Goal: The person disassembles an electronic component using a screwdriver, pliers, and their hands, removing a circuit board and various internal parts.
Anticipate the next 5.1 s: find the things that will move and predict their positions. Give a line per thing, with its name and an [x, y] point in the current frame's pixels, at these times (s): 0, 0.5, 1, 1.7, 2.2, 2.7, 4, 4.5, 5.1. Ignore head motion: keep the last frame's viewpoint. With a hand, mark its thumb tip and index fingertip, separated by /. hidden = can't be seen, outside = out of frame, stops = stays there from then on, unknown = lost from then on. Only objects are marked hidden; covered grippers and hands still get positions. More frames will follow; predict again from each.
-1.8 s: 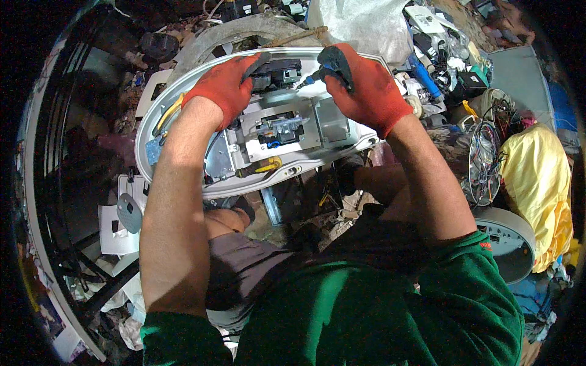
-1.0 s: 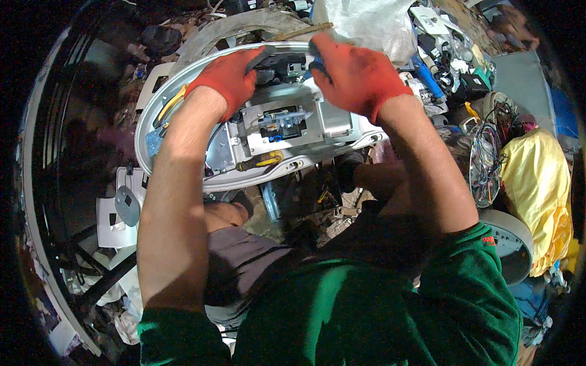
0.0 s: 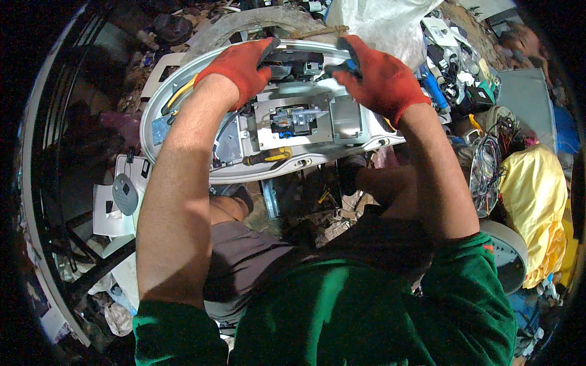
blue-handled screwdriver: [346, 66] [333, 74] [335, 72] [322, 62] [338, 64] [331, 62] [358, 41] [423, 39] [382, 33]
left hand: [265, 69]/[268, 41] [225, 43]/[235, 23] [215, 54]/[223, 31] [318, 75]/[329, 44] [328, 70]/[337, 46] [326, 73]/[333, 41] [319, 67]/[311, 49] [264, 71]/[265, 32] [272, 82]/[269, 54]
right hand: [347, 71]/[343, 51] [342, 79]/[339, 55] [339, 79]/[344, 57] [347, 77]/[320, 58] [339, 71]/[338, 43] [339, 66]/[338, 36] [418, 39]/[411, 17] [463, 40]/[462, 26] [395, 34]/[403, 20]

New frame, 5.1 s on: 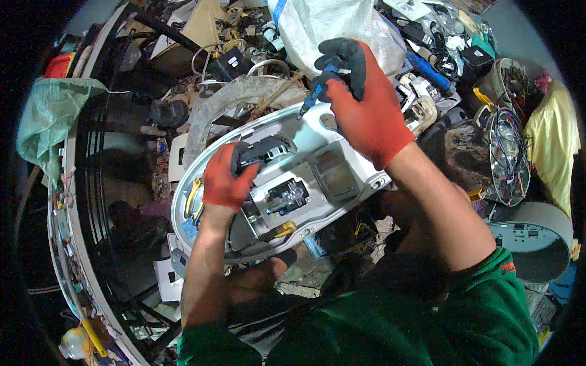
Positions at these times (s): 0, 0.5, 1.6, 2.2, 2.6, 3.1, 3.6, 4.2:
blue-handled screwdriver: [318, 90] [271, 110] [274, 117] [274, 119] [274, 119] [272, 124] hidden hidden
left hand: [257, 169]/[242, 145] [259, 187]/[233, 168] [249, 186]/[224, 156] [248, 186]/[225, 155] [247, 185]/[225, 153] [249, 186]/[225, 154] [226, 174]/[211, 143] [234, 132]/[231, 108]
right hand: [331, 83]/[334, 56] [303, 103]/[283, 72] [307, 120]/[279, 92] [307, 124]/[278, 96] [306, 120]/[276, 97] [303, 134]/[274, 109] [261, 142]/[261, 131] [233, 135]/[215, 118]

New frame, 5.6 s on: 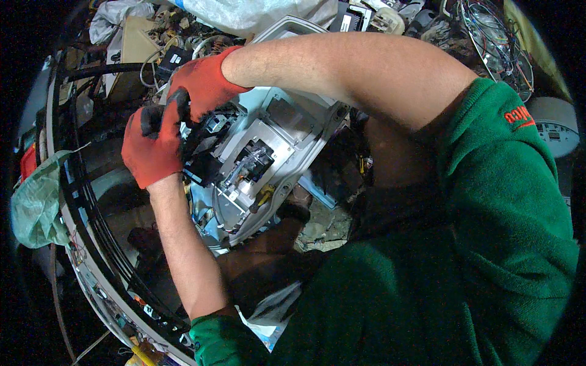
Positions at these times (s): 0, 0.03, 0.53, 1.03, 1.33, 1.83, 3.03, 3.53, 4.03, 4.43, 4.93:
blue-handled screwdriver: hidden hidden hidden hidden [173, 105] [175, 100] [151, 39] [152, 38] [167, 92] [168, 137] [176, 143]
left hand: [171, 110]/[158, 106] [172, 109]/[158, 106] [171, 108]/[158, 107] [173, 107]/[160, 107] [177, 105]/[165, 94] [168, 100]/[160, 95] [216, 103]/[210, 95] [159, 139]/[163, 120] [213, 154]/[183, 130] [201, 147]/[180, 126] [197, 145]/[185, 124]
right hand: [195, 120]/[180, 114] [197, 119]/[183, 113] [198, 113]/[186, 108] [196, 114]/[189, 107] [196, 111]/[189, 105] [190, 107]/[180, 102] [169, 54]/[176, 44] [161, 61]/[153, 19] [163, 86]/[126, 46] [171, 128]/[144, 107] [185, 137]/[156, 127]

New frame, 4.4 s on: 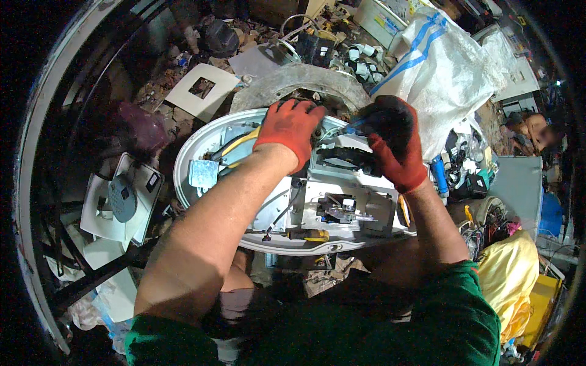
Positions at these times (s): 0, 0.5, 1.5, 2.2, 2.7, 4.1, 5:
blue-handled screwdriver: [353, 126] [337, 131] [336, 135] [329, 129] [332, 122] [331, 124] [327, 140]
left hand: [306, 141]/[317, 108] [304, 135]/[316, 111] [302, 135]/[312, 108] [334, 140]/[329, 121] [329, 138]/[329, 120] [332, 141]/[334, 112] [306, 143]/[330, 124]
right hand: [374, 135]/[386, 98] [349, 141]/[355, 105] [345, 139]/[355, 116] [343, 142]/[342, 120] [336, 136]/[344, 117] [347, 129]/[346, 112] [353, 147]/[339, 124]

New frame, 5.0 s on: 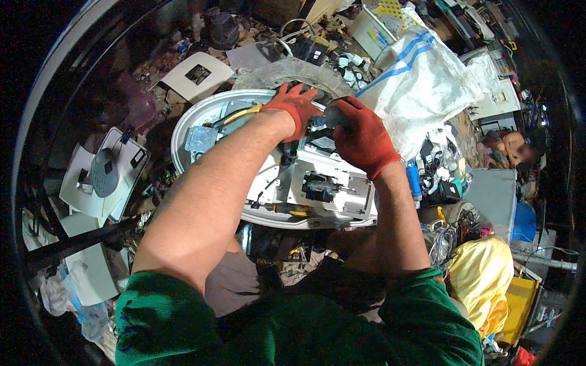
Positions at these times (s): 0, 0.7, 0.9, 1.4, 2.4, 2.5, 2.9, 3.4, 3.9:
blue-handled screwdriver: [320, 121] [350, 120] [381, 120] [370, 148] hidden hidden hidden [392, 206] [378, 212]
black module with green circuit board: [324, 143] [324, 143] [324, 143] [324, 143] [328, 131] [326, 131] [366, 117] [386, 124] [380, 136]
left hand: [297, 128]/[319, 115] [295, 117]/[309, 105] [299, 126]/[300, 106] [305, 147]/[316, 112] [299, 142]/[305, 111] [301, 148]/[307, 110] [299, 151]/[304, 106] [387, 157]/[389, 90] [393, 148]/[382, 113]
right hand: [342, 129]/[333, 108] [369, 128]/[373, 103] [415, 119]/[410, 107] [362, 157]/[368, 130] [345, 146]/[351, 123] [343, 142]/[352, 122] [387, 129]/[386, 115] [416, 143]/[396, 141] [391, 172]/[387, 149]

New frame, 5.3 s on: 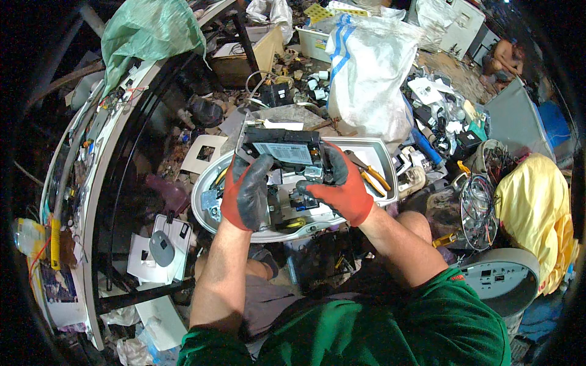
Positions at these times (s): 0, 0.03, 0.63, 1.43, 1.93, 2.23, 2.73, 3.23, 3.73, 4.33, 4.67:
blue-handled screwdriver: hidden hidden hidden [342, 194] [332, 178] [326, 180] [324, 192] [332, 178] [324, 135] [312, 145] [314, 148]
black module with green circuit board: [283, 149] [283, 150] [234, 167] [240, 179] [238, 185] [236, 185] [237, 191] [231, 187] [228, 170] [227, 165] [228, 173]
left hand: [263, 159]/[266, 134] [262, 160]/[266, 135] [226, 148]/[250, 134] [232, 146]/[277, 139] [231, 150]/[280, 143] [233, 149]/[282, 143] [235, 152]/[283, 141] [231, 153]/[271, 138] [227, 150]/[253, 136] [212, 155]/[239, 135] [224, 153]/[255, 136]
right hand: [308, 192]/[311, 142] [307, 192]/[311, 143] [306, 196]/[302, 152] [355, 135]/[350, 127] [342, 152]/[338, 137] [329, 161]/[319, 150] [325, 197]/[324, 181] [341, 161]/[341, 155] [353, 148]/[341, 140] [329, 166]/[315, 137] [322, 171]/[312, 144]

